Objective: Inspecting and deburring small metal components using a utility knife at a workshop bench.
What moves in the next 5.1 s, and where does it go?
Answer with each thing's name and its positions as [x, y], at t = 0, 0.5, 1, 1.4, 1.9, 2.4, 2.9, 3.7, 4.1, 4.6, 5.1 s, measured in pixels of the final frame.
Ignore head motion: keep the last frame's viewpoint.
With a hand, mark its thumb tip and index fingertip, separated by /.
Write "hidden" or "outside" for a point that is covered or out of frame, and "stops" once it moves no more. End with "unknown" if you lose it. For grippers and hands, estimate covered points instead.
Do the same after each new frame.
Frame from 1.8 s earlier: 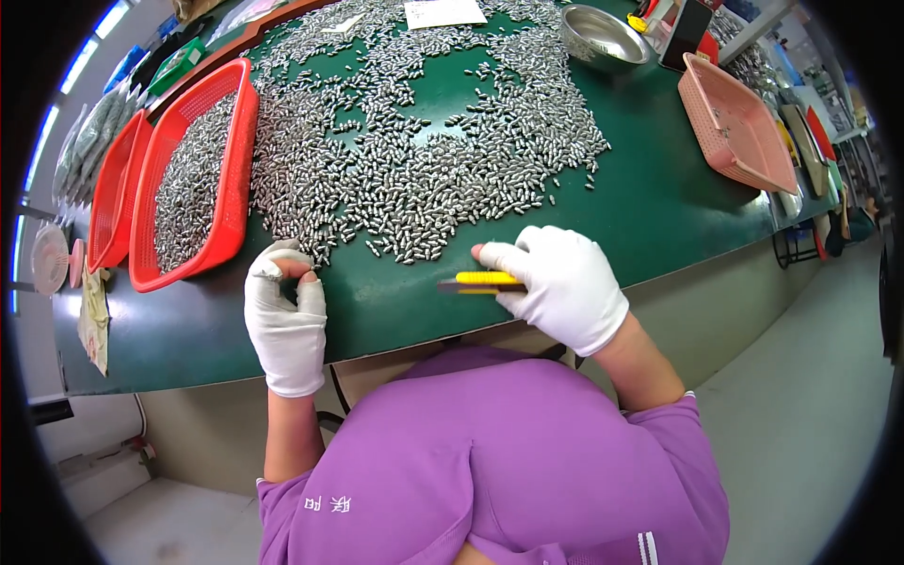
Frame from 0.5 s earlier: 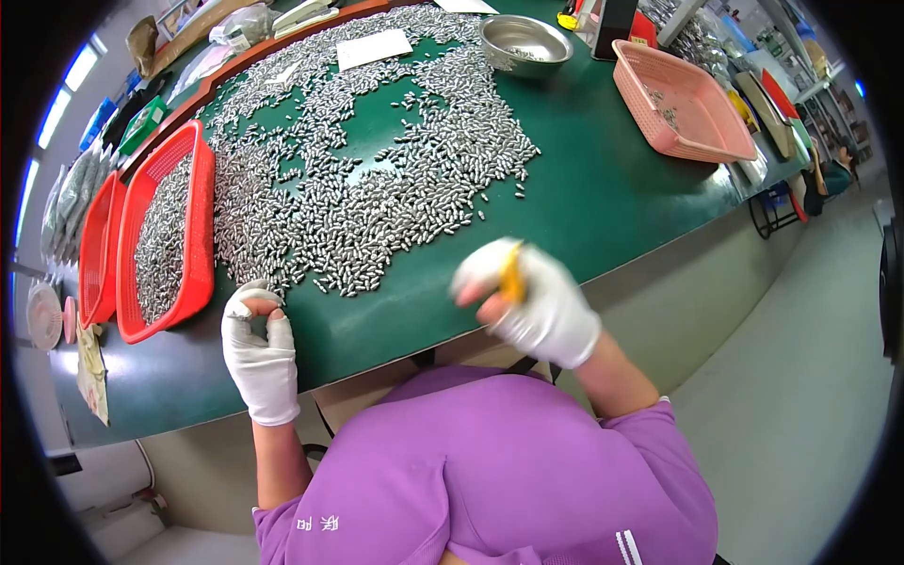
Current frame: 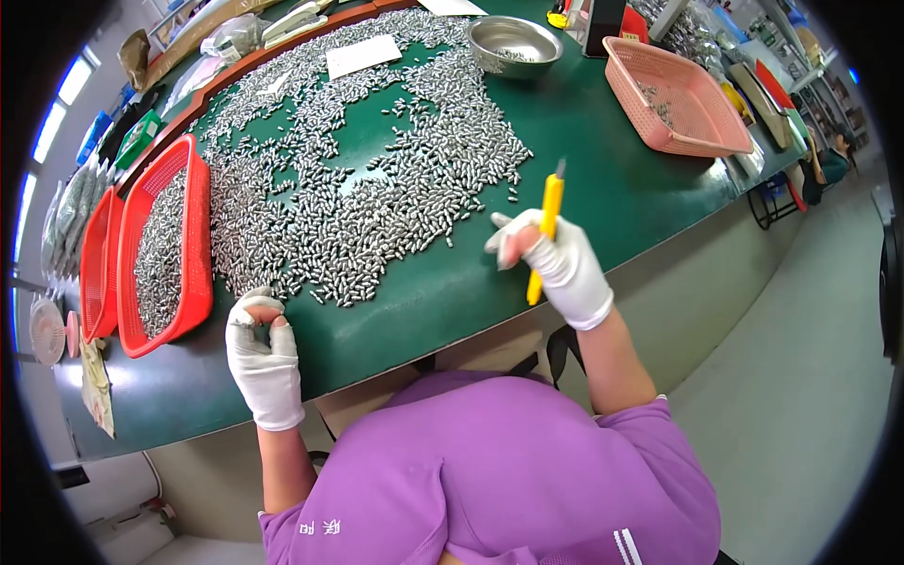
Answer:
yellow utility knife: [545, 233] [609, 158] [602, 167] [596, 176] stops
handful of small metal pellets: hidden hidden hidden hidden hidden [324, 303] hidden hidden hidden [355, 283] hidden
right hand: [517, 230]/[509, 253] [595, 169]/[612, 137] [553, 186]/[539, 156] [404, 374]/[396, 350] [379, 379]/[387, 363] [406, 229]/[396, 215] [390, 241]/[389, 231] [379, 292]/[371, 270] [384, 253]/[373, 236] [403, 262]/[405, 251] [382, 267]/[374, 255]

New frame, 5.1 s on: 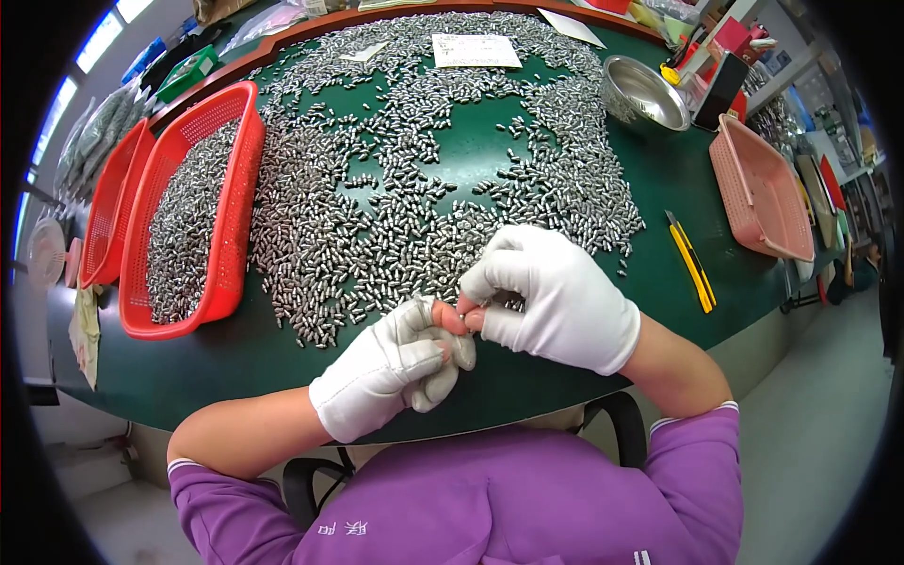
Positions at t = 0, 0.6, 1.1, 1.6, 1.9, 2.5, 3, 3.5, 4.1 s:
handful of small metal pellets: hidden hidden hidden hidden hidden hidden [453, 337] [436, 324] hidden
left hand: [443, 342]/[457, 329] [444, 326]/[449, 327] [437, 319]/[445, 325] [426, 334]/[442, 324] [428, 329]/[436, 324] [427, 324]/[435, 323] [447, 330]/[456, 331] [432, 323]/[450, 321] [452, 329]/[463, 326]
right hand: [476, 317]/[475, 303] [468, 335]/[461, 311] [492, 294]/[491, 284] [486, 316]/[487, 305] [483, 320]/[482, 308] [476, 319]/[485, 307] [467, 340]/[469, 324] [486, 342]/[483, 327] [470, 336]/[468, 323]

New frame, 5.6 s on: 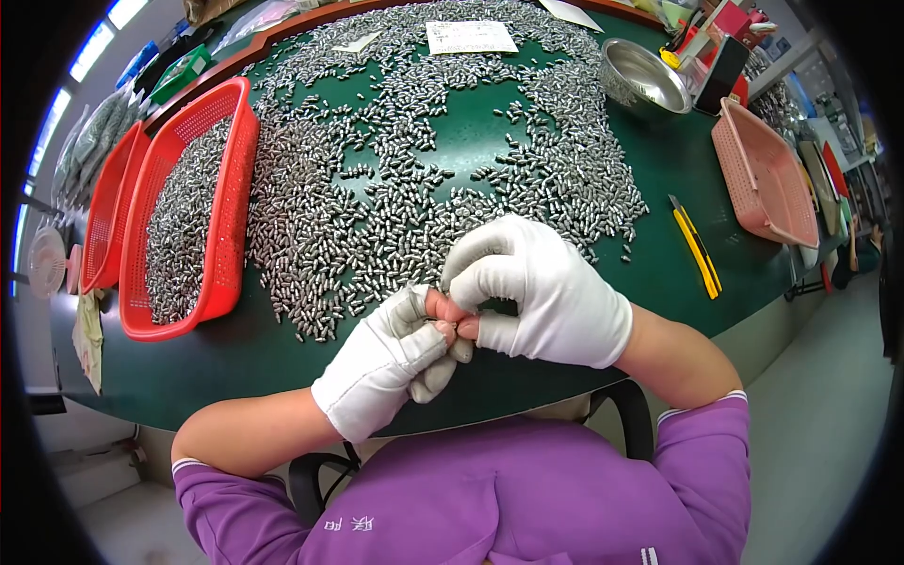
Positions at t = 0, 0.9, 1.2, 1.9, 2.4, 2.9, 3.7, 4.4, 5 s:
right hand: [464, 329]/[469, 310] [489, 289]/[488, 277] [485, 299]/[486, 287] [463, 320]/[464, 300] [477, 296]/[474, 284] [492, 316]/[494, 310] [484, 288]/[488, 267] [486, 290]/[485, 276] [490, 283]/[492, 268]

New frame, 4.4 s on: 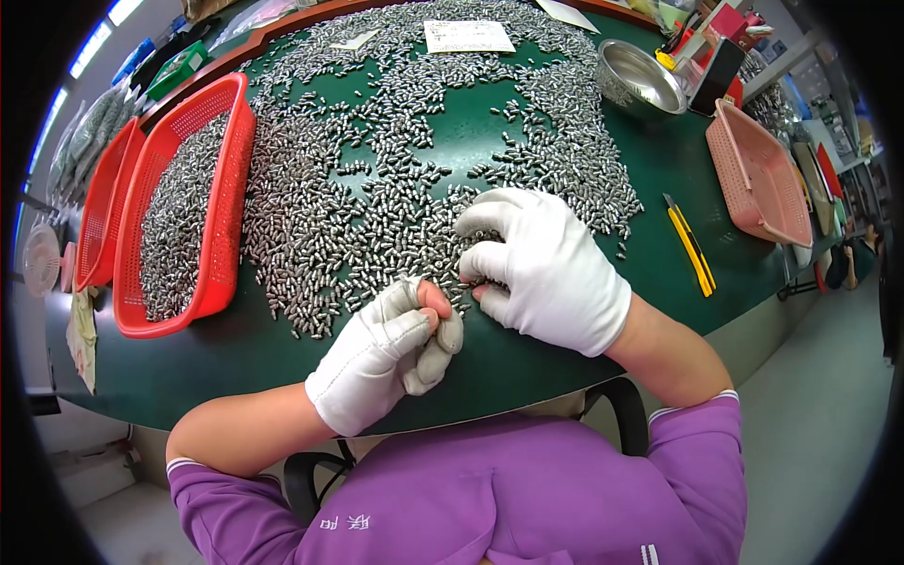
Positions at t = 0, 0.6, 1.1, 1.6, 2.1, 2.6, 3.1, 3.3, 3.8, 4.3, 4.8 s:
small metal pellet: hidden hidden hidden hidden hidden hidden hidden hidden hidden [530, 343] [506, 349]
right hand: [484, 287]/[483, 273] [488, 279]/[491, 264] [494, 310]/[490, 290] [488, 307]/[483, 292] [483, 275]/[485, 257] [489, 290]/[487, 275] [483, 286]/[482, 268] [477, 298]/[481, 280] [514, 257]/[529, 243] [533, 345]/[546, 338] [501, 360]/[515, 363]

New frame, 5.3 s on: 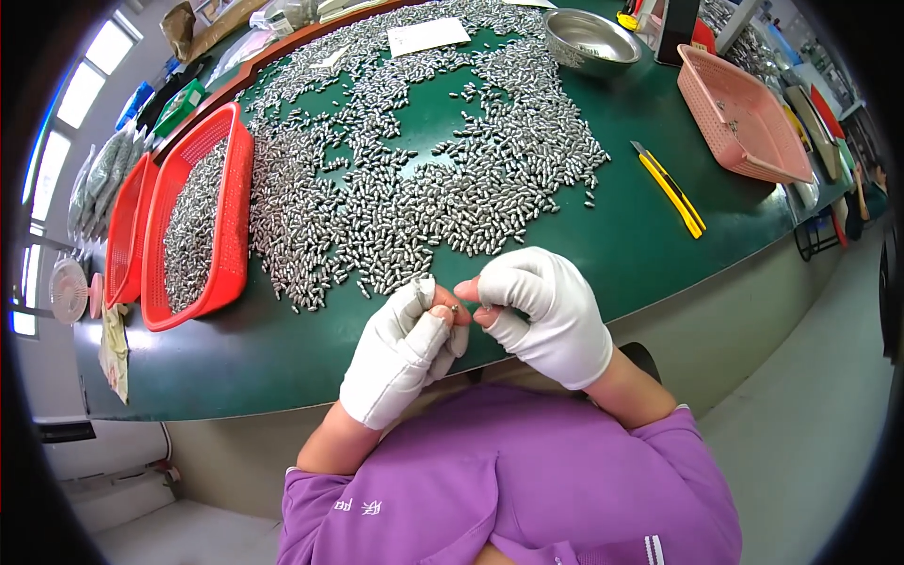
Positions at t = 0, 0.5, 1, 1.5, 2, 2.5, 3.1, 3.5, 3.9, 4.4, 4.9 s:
yellow utility knife: [670, 189] [670, 189] [670, 189] [670, 189] [677, 177] [506, 347] [476, 336] [477, 338] [476, 336] [472, 336] [537, 273]
small metal pellet: [455, 308] hidden hidden hidden hidden [446, 326] [446, 326] [448, 327] [448, 328] [447, 330] hidden
left hand: [449, 302]/[455, 317] [440, 293]/[449, 303] [182, 194]/[185, 195] [306, 286]/[299, 302] [428, 326]/[421, 327] [423, 327]/[426, 326] [428, 328]/[419, 330] [428, 330]/[416, 334] [430, 331]/[415, 334] [430, 335]/[418, 335] [419, 327]/[414, 325]
right hand: [474, 313]/[472, 296] [478, 298]/[469, 266] [471, 303]/[455, 268] [569, 232]/[577, 186] [677, 192]/[686, 183] [540, 372]/[507, 333] [522, 372]/[482, 331] [524, 377]/[485, 333] [526, 379]/[482, 332] [523, 377]/[479, 332] [566, 323]/[543, 276]

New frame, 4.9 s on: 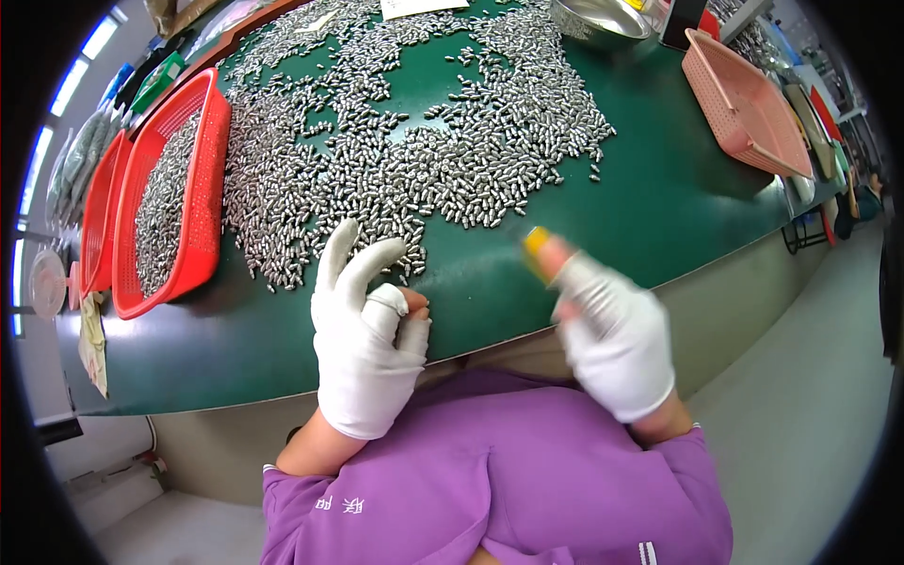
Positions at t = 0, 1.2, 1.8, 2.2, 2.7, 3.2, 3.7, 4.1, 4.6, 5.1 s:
yellow utility knife: [541, 249] [664, 174] stops
left hand: [407, 307]/[402, 305] [385, 304]/[389, 291] [389, 310]/[393, 297] [380, 305]/[369, 293] [344, 279]/[363, 252] [346, 283]/[359, 245] [417, 295]/[436, 291] [512, 330]/[527, 327] [518, 313]/[531, 313] [517, 306]/[531, 310]
right hand: [569, 304]/[549, 253] [477, 333]/[468, 288] [558, 296]/[578, 237] [765, 234]/[788, 228] [568, 216]/[563, 188] [503, 218]/[482, 193] [547, 187]/[523, 155] [518, 94]/[539, 36] [460, 69]/[472, 51] [399, 112]/[416, 107]

